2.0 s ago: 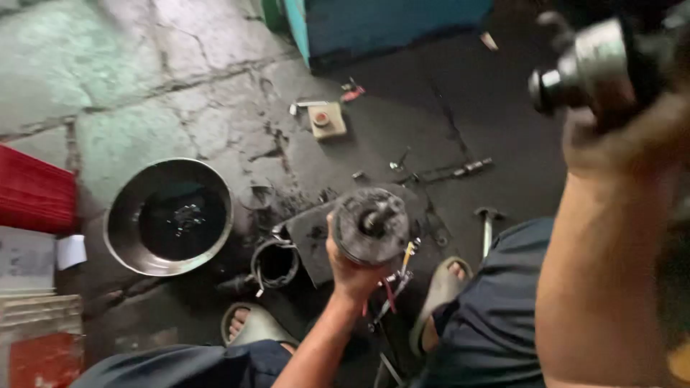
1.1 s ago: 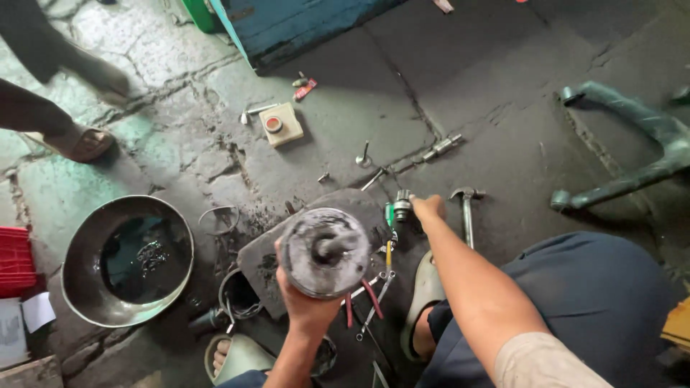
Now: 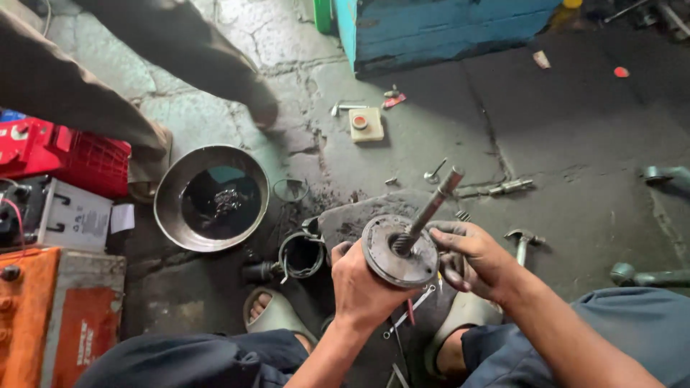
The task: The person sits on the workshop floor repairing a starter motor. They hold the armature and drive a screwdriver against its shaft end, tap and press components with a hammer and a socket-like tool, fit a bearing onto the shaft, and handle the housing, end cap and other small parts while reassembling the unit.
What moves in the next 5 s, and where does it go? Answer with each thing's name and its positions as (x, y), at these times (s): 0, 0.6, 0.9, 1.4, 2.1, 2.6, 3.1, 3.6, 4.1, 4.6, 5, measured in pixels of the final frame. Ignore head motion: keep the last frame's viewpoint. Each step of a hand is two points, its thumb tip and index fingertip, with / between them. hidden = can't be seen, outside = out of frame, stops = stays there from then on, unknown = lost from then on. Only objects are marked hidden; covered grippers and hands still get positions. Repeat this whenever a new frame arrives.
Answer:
starter motor armature with shaft: (388, 262) (390, 278) (395, 279) (395, 287) (408, 292) (412, 297) (412, 295) (417, 302) (405, 294) (412, 310) (408, 307)
round metal bearing plate: (400, 251) (491, 156) (413, 214) (416, 202) stops
small metal sleeve bushing: hidden (397, 256) (402, 257) (423, 252) (457, 226) (425, 294) (441, 248) (450, 199) (415, 214) (379, 228) (379, 234)
left hand: (427, 281)/(401, 234) (419, 289)/(392, 263) (423, 290)/(397, 262) (422, 290)/(391, 274) (431, 308)/(408, 272) (435, 314)/(410, 270) (436, 308)/(406, 281) (443, 325)/(421, 269) (426, 311)/(419, 278) (426, 324)/(428, 294) (426, 324)/(425, 289)
right hand: (437, 233)/(421, 239) (499, 181)/(485, 180) (438, 211)/(434, 212) (437, 253)/(430, 241) (491, 215)/(461, 207) (445, 296)/(415, 278) (449, 270)/(429, 248) (444, 213)/(450, 187) (419, 229)/(417, 206) (383, 244)/(378, 209) (441, 297)/(418, 283)

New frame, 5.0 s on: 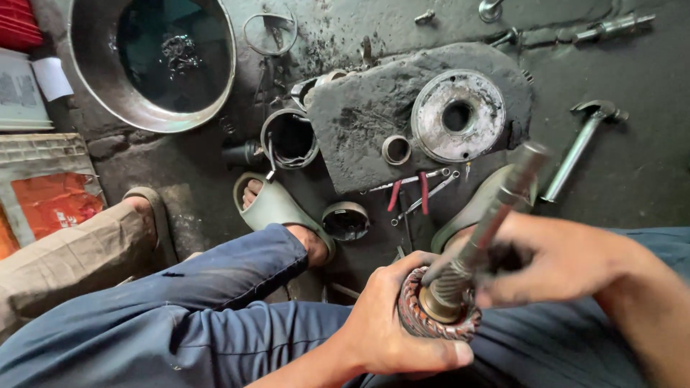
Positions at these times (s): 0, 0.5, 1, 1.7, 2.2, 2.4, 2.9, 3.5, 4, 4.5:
starter motor armature with shaft: (434, 313) (439, 314) (417, 311) (521, 274) (515, 184) (431, 184) (430, 177) (533, 159) (483, 138) (650, 115)
left hand: (464, 358)/(461, 281) (471, 356)/(456, 285) (423, 305)/(435, 267) (422, 279)/(440, 246) (433, 281)/(424, 259) (397, 263)/(371, 238) (389, 223)/(328, 201) (385, 217)/(326, 192) (375, 212)/(317, 186) (356, 210)/(346, 177)
right hand: (483, 293)/(448, 264) (479, 332)/(439, 288) (473, 292)/(443, 241) (561, 240)/(536, 221) (629, 153)/(557, 71) (506, 248)/(467, 122) (468, 207)/(470, 101) (543, 197)/(508, 92) (563, 177)/(523, 80) outside/(687, 28)

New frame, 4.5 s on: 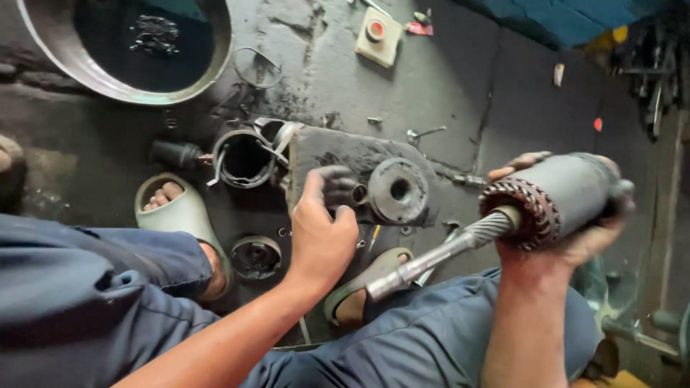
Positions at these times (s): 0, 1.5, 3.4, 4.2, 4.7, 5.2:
starter motor armature with shaft: (555, 199) (521, 209) (387, 129) (425, 129) (467, 144) (469, 147)
green-handled screwdriver with yellow shaft: (375, 233) (375, 233) (375, 233) (500, 236) outside outside
left hand: (348, 207)/(346, 177) (474, 269)/(474, 229) (369, 122)/(394, 105) (408, 91)/(448, 97) (450, 100)/(493, 112) (457, 111)/(493, 124)
right hand: (637, 193)/(583, 159) (587, 174)/(552, 168) (424, 176)/(423, 181) (465, 207)/(457, 209) (635, 330)/(594, 296) (546, 280)/(575, 281)

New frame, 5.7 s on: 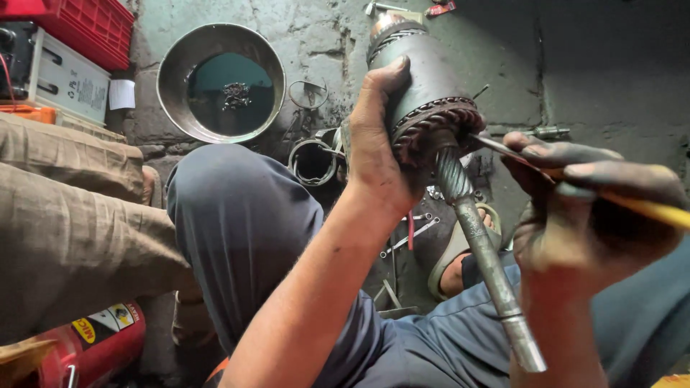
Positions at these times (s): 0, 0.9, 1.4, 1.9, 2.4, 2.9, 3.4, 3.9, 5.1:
starter motor armature with shaft: (420, 92) (421, 88) (419, 94) (415, 110) (409, 116) (401, 124) (408, 127) (411, 120) (412, 131)
green-handled screwdriver with yellow shaft: (631, 203) (633, 199) (645, 188) (638, 216) (625, 244) (615, 271) (634, 174) (645, 160) (659, 152)
left hand: (392, 64)/(439, 65) (366, 69)/(469, 89) (344, 72)/(443, 61) (351, 61)/(443, 55) (338, 64)/(448, 83) (331, 74)/(406, 61) (367, 77)/(424, 80) (353, 77)/(429, 73) (362, 84)/(429, 87)
right hand: (563, 158)/(569, 174) (545, 151)/(552, 167) (549, 158)/(561, 168) (540, 177)/(551, 188) (523, 191)/(537, 203) (514, 204)/(533, 212) (546, 159)/(553, 167) (555, 162)/(559, 170) (545, 162)/(552, 169)

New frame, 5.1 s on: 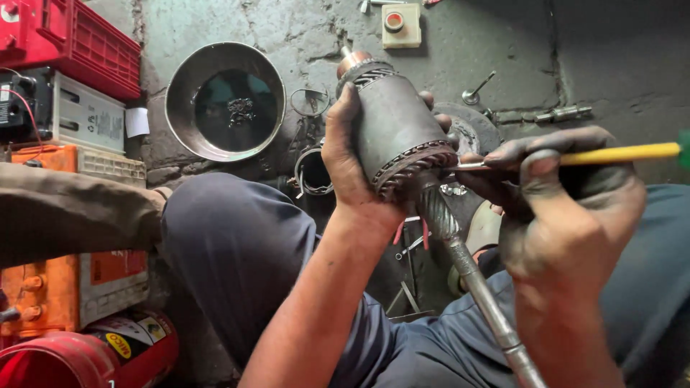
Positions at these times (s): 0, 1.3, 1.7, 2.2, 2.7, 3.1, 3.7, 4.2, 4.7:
starter motor armature with shaft: (396, 131) (425, 143) (424, 147) (415, 145) (416, 147) (409, 156) (410, 153) (400, 146) (407, 158)
green-handled screwdriver with yellow shaft: (609, 155) (615, 173) (648, 199) (636, 220) (635, 187) (633, 213) (617, 170) (520, 171) (465, 177)
left hand: (338, 91)/(411, 85) (372, 107)/(438, 99) (360, 105)/(430, 97) (354, 106)/(417, 100) (363, 108)/(437, 97) (342, 118)/(414, 83) (341, 117)/(425, 88) (338, 109)/(403, 90) (352, 113)/(428, 108)
right hand: (531, 156)/(537, 162) (556, 163)/(565, 163) (558, 184)/(583, 173) (524, 194)/(542, 196) (532, 184)/(552, 184) (545, 200)/(550, 196) (545, 173)/(546, 168) (493, 199)/(478, 195) (460, 199)/(449, 217)

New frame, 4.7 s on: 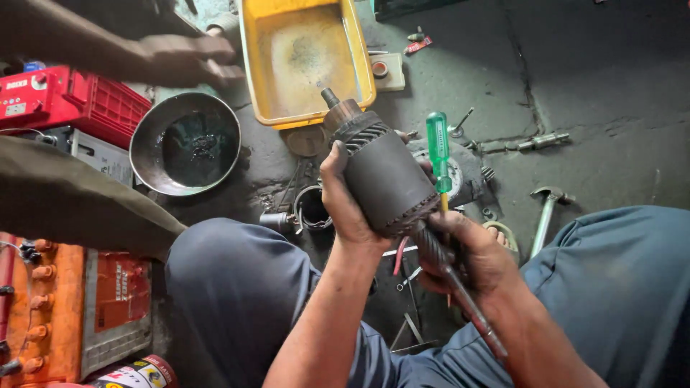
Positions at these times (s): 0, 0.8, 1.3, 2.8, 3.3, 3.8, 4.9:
starter motor armature with shaft: (386, 181) (395, 189) (379, 183) (322, 107) (331, 106) (378, 186) (315, 179)
green-handled screwdriver with yellow shaft: (443, 196) (457, 198) (552, 171) (438, 176) (439, 189) (439, 198) (438, 205)
left hand: (332, 144)/(399, 136) (361, 149)/(357, 132) (342, 141)/(351, 132) (363, 107)/(289, 78) (363, 133)/(300, 51) (404, 213)/(372, 143) (329, 186)/(285, 151)
right hand: (440, 217)/(432, 235) (440, 229)/(427, 230) (529, 194)/(500, 197) (421, 167)/(416, 164) unknown

